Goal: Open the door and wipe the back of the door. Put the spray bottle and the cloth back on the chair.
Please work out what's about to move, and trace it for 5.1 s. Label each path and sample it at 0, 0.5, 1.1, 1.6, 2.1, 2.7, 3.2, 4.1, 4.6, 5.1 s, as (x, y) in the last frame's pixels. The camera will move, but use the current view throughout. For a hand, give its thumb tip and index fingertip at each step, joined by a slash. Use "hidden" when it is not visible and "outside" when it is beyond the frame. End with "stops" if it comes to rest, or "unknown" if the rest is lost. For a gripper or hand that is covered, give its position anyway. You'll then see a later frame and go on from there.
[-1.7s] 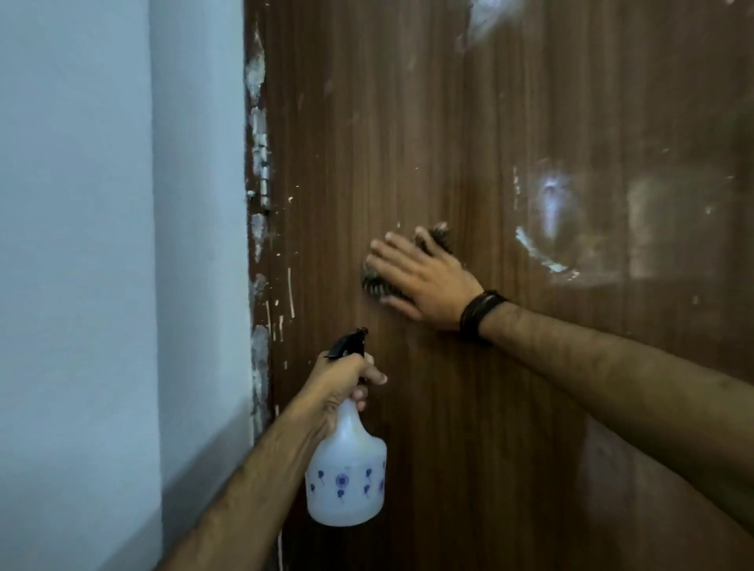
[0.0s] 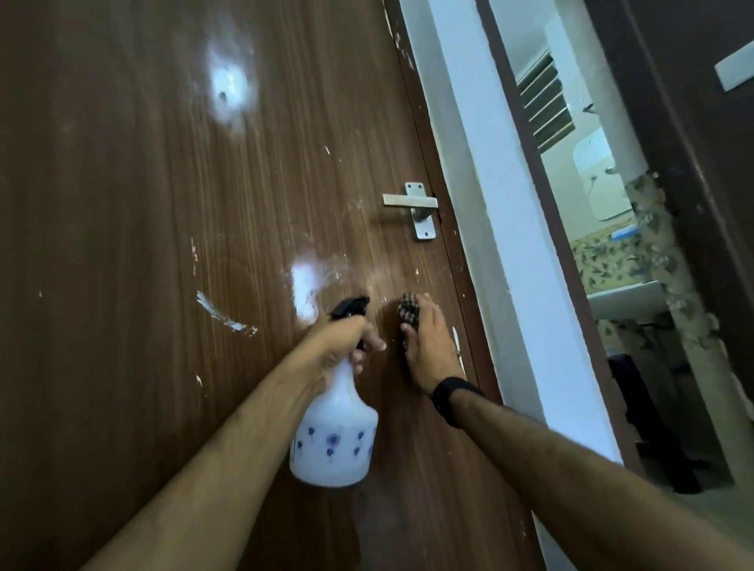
white spray bottle with black nozzle: (336, 418) (333, 319) (153, 66) outside outside outside (340, 65) (430, 215) (449, 208) (468, 200)
dark checkered cloth: (409, 311) (390, 254) (235, 41) outside outside outside (414, 78) (467, 169) (489, 184) (498, 176)
brown wooden door: (236, 271) (236, 271) (236, 271) (236, 271) (236, 271) (236, 271) (236, 271) (276, 202) (296, 164) (320, 119)
left hand: (380, 350)/(375, 339) (363, 252)/(359, 244) (180, 34)/(170, 13) outside outside outside (358, 78)/(356, 65) (446, 209)/(445, 212) unknown
right hand: (407, 325)/(416, 297) (352, 263)/(363, 220) (210, 61)/(197, 13) outside outside outside (412, 70)/(411, 86) (464, 163)/(460, 175) (483, 177)/(482, 192) (496, 169)/(489, 184)

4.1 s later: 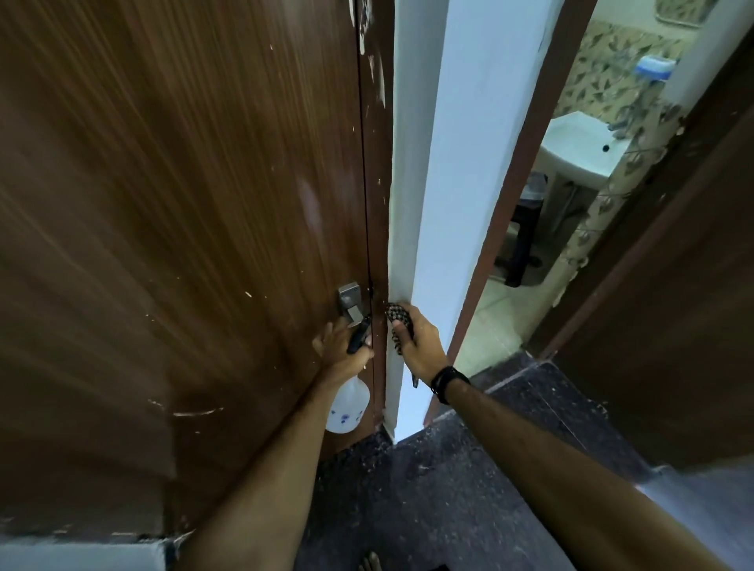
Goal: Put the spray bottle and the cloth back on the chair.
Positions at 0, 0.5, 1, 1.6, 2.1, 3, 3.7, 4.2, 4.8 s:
white spray bottle with black nozzle: (348, 394) (362, 396) (376, 398) (445, 501) outside (361, 472) (156, 422) (83, 359) outside
dark checkered cloth: (399, 323) (411, 344) (425, 327) (419, 366) (430, 443) (320, 400) (139, 374) (44, 329) outside
brown wooden door: (188, 259) (225, 270) (262, 281) (369, 370) (334, 533) (334, 533) (334, 533) (334, 533) hidden
right hand: (398, 319)/(396, 308) (407, 342)/(407, 330) (425, 326)/(419, 317) (422, 365)/(411, 350) (422, 431)/(407, 422) (311, 397)/(305, 395) (129, 372)/(130, 372) (34, 328)/(35, 332) outside

